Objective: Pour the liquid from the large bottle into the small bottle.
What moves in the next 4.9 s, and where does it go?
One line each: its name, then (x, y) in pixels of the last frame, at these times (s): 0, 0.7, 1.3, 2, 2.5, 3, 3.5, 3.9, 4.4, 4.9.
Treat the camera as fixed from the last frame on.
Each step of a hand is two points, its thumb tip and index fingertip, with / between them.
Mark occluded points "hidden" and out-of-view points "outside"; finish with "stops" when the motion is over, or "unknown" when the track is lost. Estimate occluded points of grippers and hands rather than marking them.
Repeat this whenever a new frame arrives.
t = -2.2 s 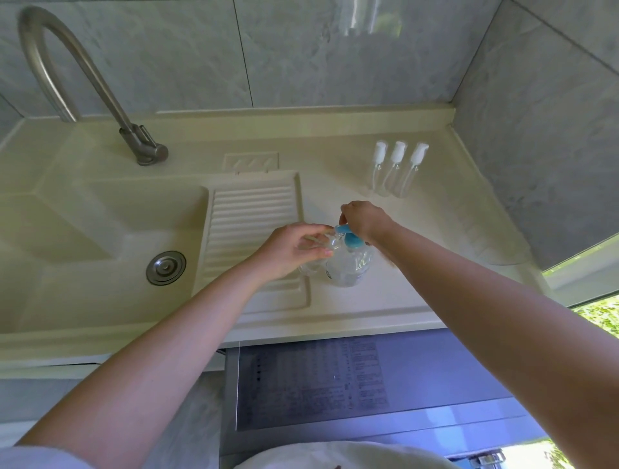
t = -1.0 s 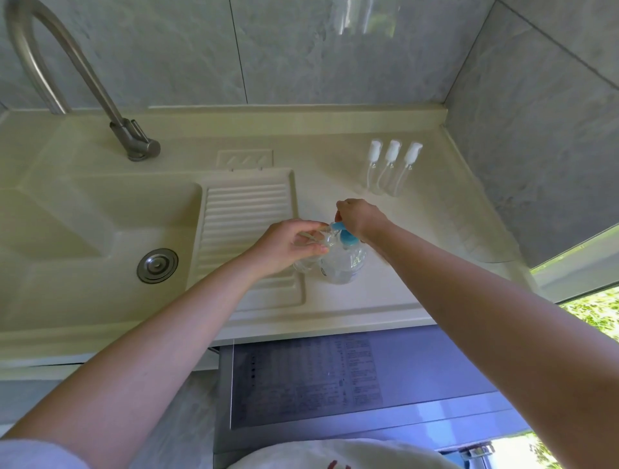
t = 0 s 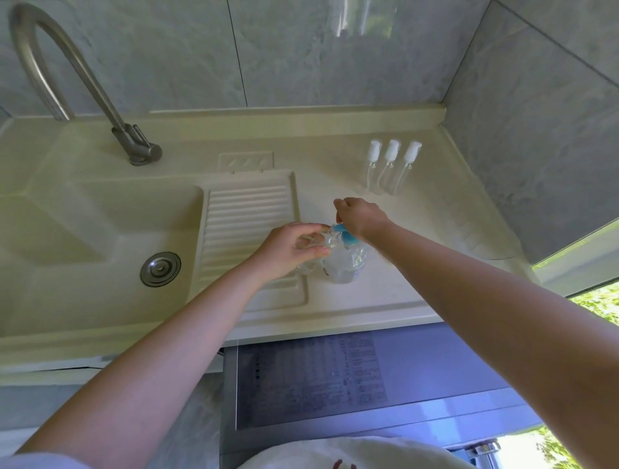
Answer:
right hand: (342, 203)/(339, 222) (346, 209)/(342, 221) (348, 216)/(344, 218) (346, 211)/(344, 223) stops

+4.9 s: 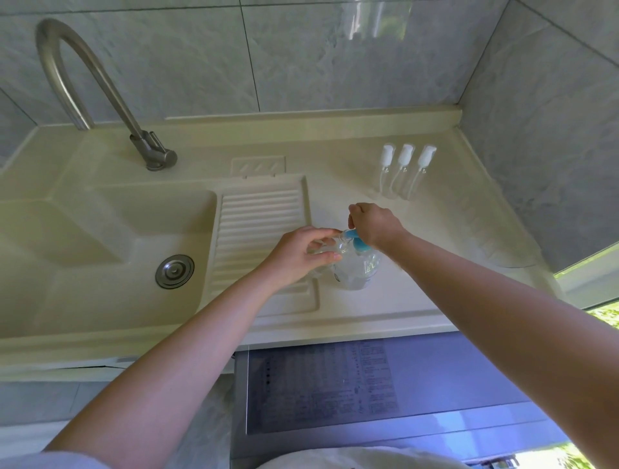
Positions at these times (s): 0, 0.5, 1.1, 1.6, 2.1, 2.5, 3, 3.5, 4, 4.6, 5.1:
right hand: (359, 213)/(353, 229) (356, 211)/(354, 224) (359, 211)/(352, 226) (359, 212)/(352, 227) (363, 226)/(358, 226) (360, 222)/(357, 226) (360, 216)/(355, 230) (360, 213)/(354, 230) (359, 222)/(352, 232) (358, 213)/(353, 231) (358, 214)/(354, 226)

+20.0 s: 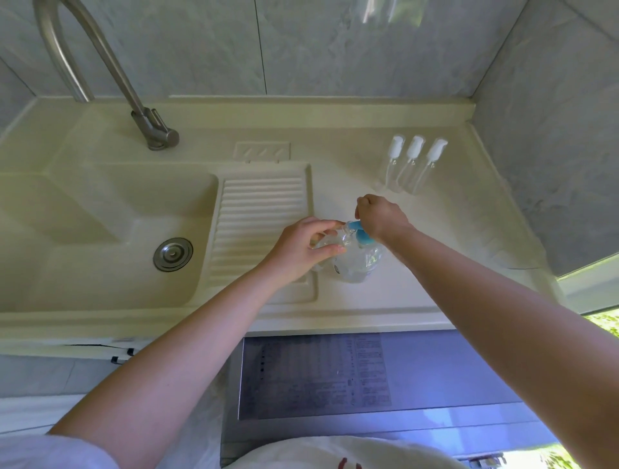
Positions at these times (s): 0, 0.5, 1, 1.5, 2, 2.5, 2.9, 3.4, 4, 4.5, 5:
right hand: (367, 206)/(362, 215) (366, 207)/(359, 219) (363, 203)/(360, 216) (362, 202)/(359, 220) (361, 204)/(354, 220) (363, 222)/(358, 219) (360, 213)/(356, 223) (366, 206)/(348, 220) (364, 203)/(352, 221) (367, 204)/(360, 218) (366, 205)/(350, 219)

